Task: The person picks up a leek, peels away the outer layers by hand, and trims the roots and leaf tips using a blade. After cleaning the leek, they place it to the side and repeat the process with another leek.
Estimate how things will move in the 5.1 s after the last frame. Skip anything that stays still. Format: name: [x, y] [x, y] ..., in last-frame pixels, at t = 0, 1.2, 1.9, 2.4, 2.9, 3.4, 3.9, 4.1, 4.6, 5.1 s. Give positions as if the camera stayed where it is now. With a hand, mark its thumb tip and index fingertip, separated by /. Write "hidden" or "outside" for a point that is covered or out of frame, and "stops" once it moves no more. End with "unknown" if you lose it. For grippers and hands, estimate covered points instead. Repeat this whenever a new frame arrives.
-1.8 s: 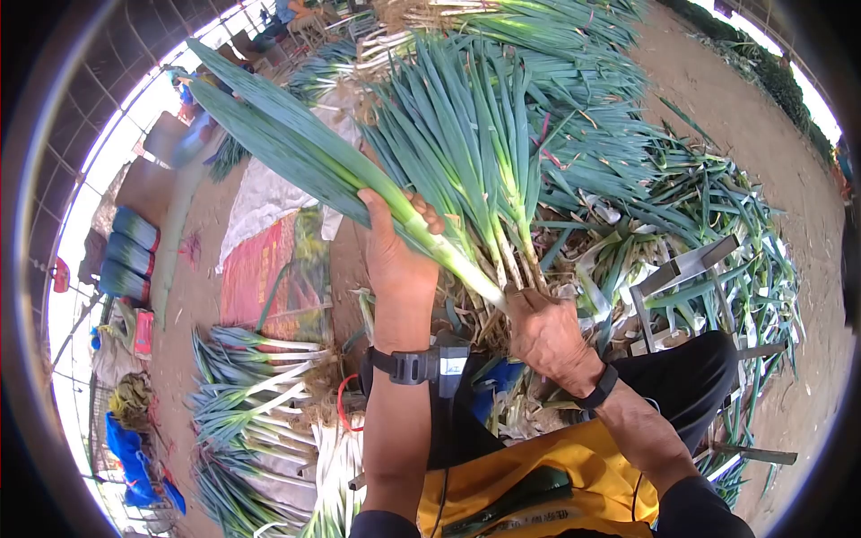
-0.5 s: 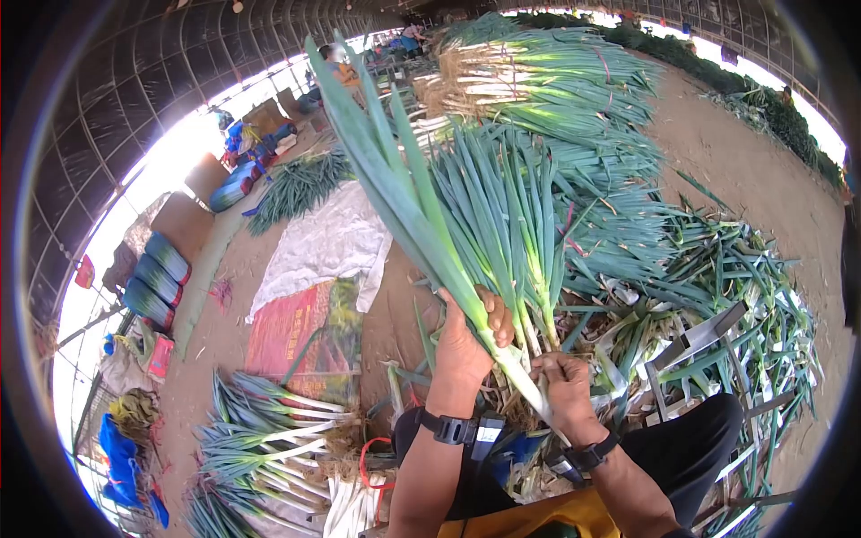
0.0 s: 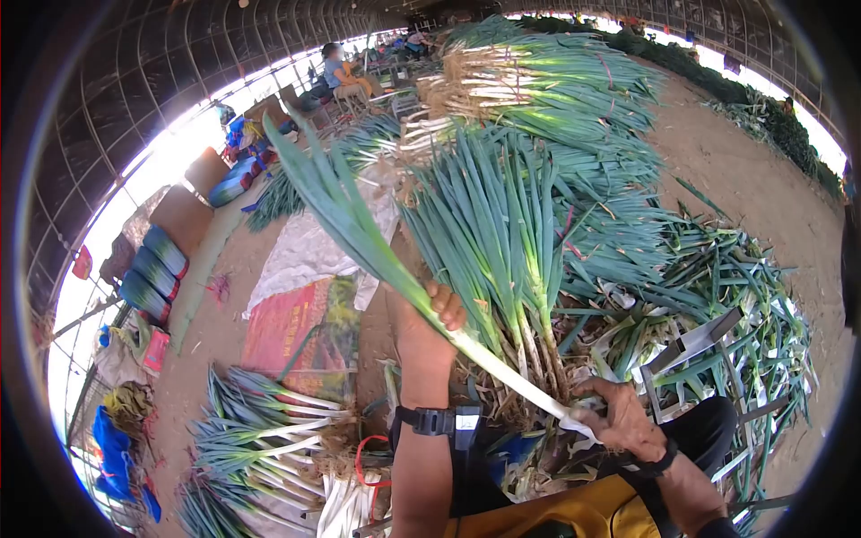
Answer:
leek with long white stalk: [437, 316] [455, 345] [436, 324] [463, 338] [435, 332] [457, 325] stops
left hand: [384, 283]/[431, 294] [384, 286]/[411, 299] [338, 286]/[368, 294] [343, 290]/[365, 292] [324, 298]/[360, 293] [383, 287]/[401, 290] [373, 286]/[408, 290] [374, 286]/[410, 291] [380, 283]/[413, 289] [382, 282]/[416, 290]
right hand: [580, 407]/[583, 396] [648, 470]/[656, 480] [704, 442]/[701, 426] [624, 399]/[613, 412] [820, 312]/[838, 284] [709, 484]/[715, 485] [675, 506]/[675, 503] [663, 511]/[668, 505] [659, 507]/[665, 502] [652, 517]/[663, 510]

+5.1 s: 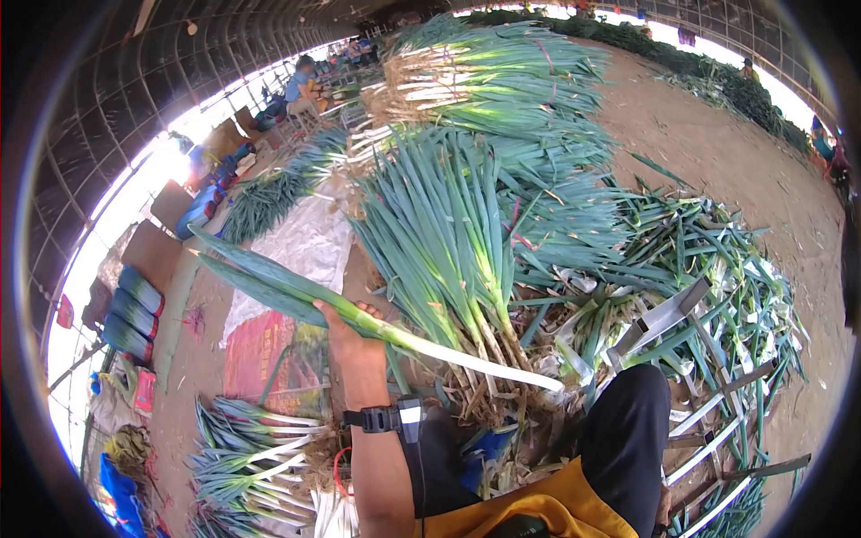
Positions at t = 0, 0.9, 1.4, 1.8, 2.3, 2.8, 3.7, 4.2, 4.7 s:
leek with long white stalk: [387, 332] [396, 331] [404, 328] [398, 328] [403, 324] [404, 321] [444, 318] [451, 323] [444, 333]
left hand: [313, 302]/[347, 306] [324, 297]/[357, 302] [331, 295]/[366, 299] [325, 297]/[360, 298] [329, 293]/[358, 287] [330, 289]/[363, 280] [400, 288]/[427, 282] [417, 280]/[436, 280] [430, 279]/[439, 283]
right hand: [646, 497]/[656, 489] [643, 490]/[654, 481] [644, 489]/[656, 480] [648, 496]/[661, 485] [732, 409]/[730, 402] [542, 397]/[544, 377] [458, 351]/[464, 316] [464, 353]/[470, 338] [466, 363]/[475, 356]

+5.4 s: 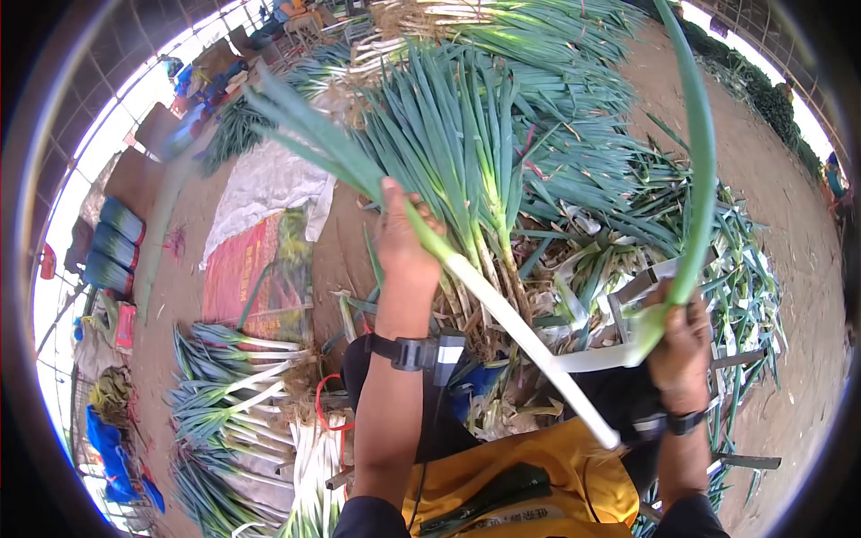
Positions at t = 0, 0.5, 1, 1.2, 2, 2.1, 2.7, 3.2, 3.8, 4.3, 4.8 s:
leek with long white stalk: [437, 246] [424, 250] [462, 257] [462, 261] [428, 262] [429, 266] [466, 264] [461, 256] [394, 264] [384, 255] [428, 256]
long green leek leaf: [702, 188] [808, 285] hidden hidden hidden hidden hidden hidden hidden hidden hidden
left hand: [387, 178]/[414, 201] [336, 187]/[401, 172] [389, 185]/[470, 180] [391, 185]/[472, 184] [347, 187]/[417, 188] [344, 188]/[417, 186] [402, 186]/[463, 191] [369, 187]/[461, 175] [316, 193]/[349, 189] [289, 208]/[324, 202] [318, 201]/[355, 207]
right hand: [678, 303]/[669, 287] [749, 285]/[749, 261] [479, 300]/[491, 281] [481, 304]/[495, 296] [794, 277]/[804, 262] [788, 284]/[799, 264] [508, 349]/[504, 348] [540, 336]/[533, 322] [647, 379]/[649, 392] [788, 367]/[804, 350] [587, 359]/[594, 335]

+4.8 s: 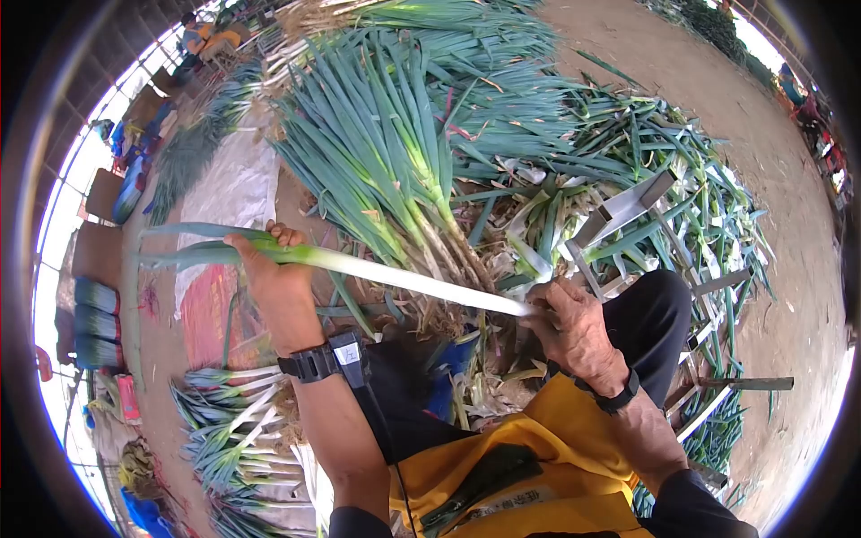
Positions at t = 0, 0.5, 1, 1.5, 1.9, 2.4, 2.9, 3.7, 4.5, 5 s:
leek with long white stalk: [330, 260] [337, 261] [334, 249] [330, 262] [326, 273] [298, 271] [304, 266] [301, 250] [655, 172] hidden
left hand: [225, 234]/[261, 228] [245, 235]/[274, 230] [251, 220]/[274, 222] [243, 216]/[267, 214] [236, 224]/[262, 229] [202, 254]/[227, 251] [196, 258]/[222, 248] [198, 256]/[219, 241] [482, 205]/[520, 213] [434, 197]/[459, 215]
right hand: [536, 325]/[535, 299] [533, 344]/[532, 318] [533, 342]/[533, 319] [547, 363]/[549, 354] [594, 425]/[593, 419] [613, 391]/[618, 382] [559, 313]/[557, 287] [575, 363]/[567, 354] [686, 175]/[662, 168] unknown

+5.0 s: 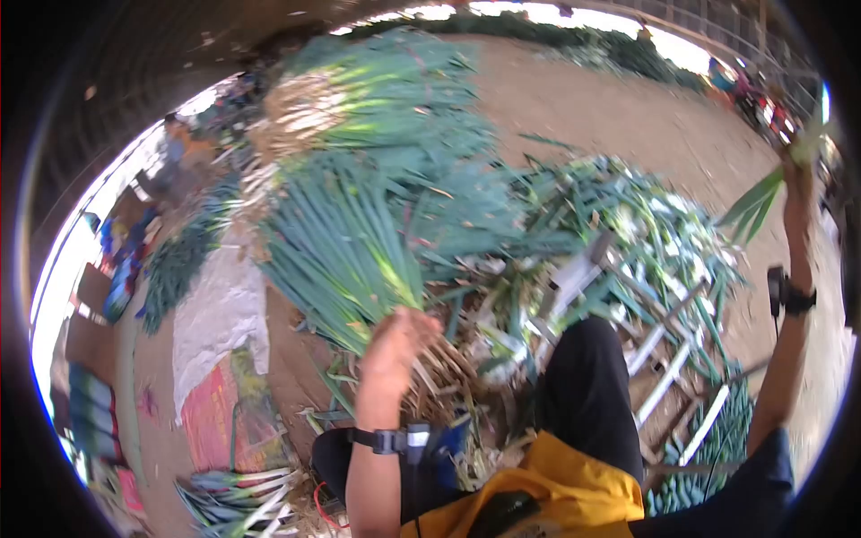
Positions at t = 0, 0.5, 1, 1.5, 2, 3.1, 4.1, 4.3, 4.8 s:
leek with long white stalk: [800, 151] [685, 354] hidden hidden hidden hidden hidden hidden hidden
left hand: [398, 309]/[419, 319] [351, 309]/[367, 315] [355, 310]/[366, 314] [347, 306]/[360, 312] [324, 308]/[339, 315] [302, 321]/[323, 326] [287, 327]/[302, 337] [290, 328]/[306, 336] [284, 332]/[301, 339]
right hand: [788, 162]/[788, 142] [683, 359]/[682, 350] [633, 397]/[634, 399] [666, 267]/[661, 257] [444, 336]/[445, 328] [438, 346]/[445, 340] [392, 334]/[403, 321] [395, 353]/[408, 337] [416, 342]/[421, 326]

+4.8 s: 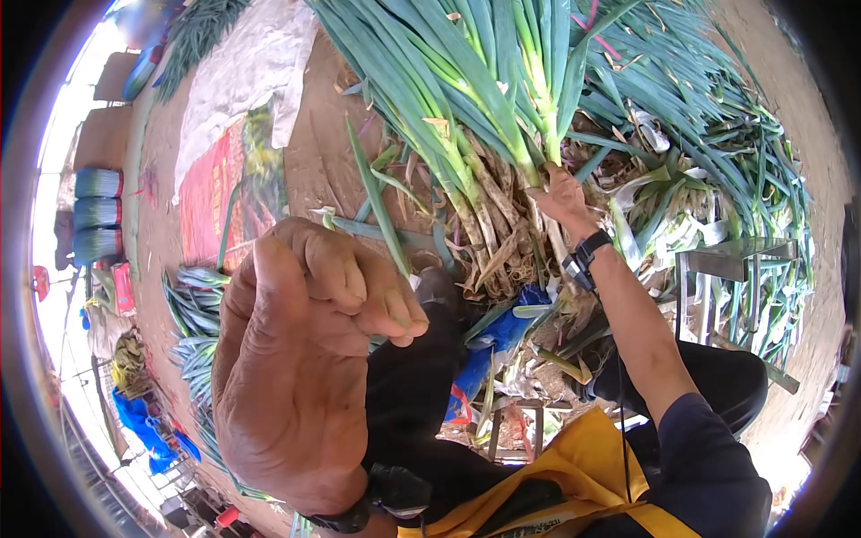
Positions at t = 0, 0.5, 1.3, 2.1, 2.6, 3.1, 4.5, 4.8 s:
thick leek with muddy stalk: [522, 155] [513, 140] [508, 132] [631, 162] [638, 366] [640, 351] [566, 254] [565, 312]
left hand: [257, 236]/[333, 283] [253, 245]/[327, 297] [283, 224]/[354, 275] [390, 230]/[478, 245] [727, 360]/[647, 155] [743, 414]/[673, 153] [630, 212]/[558, 140] [631, 256]/[530, 169]
right hand: [530, 188]/[547, 167] [511, 203]/[524, 183] [514, 172]/[527, 158] [621, 293]/[598, 286] [586, 484]/[579, 446] [636, 458]/[702, 349] [586, 504]/[633, 492] [679, 479]/[659, 471]

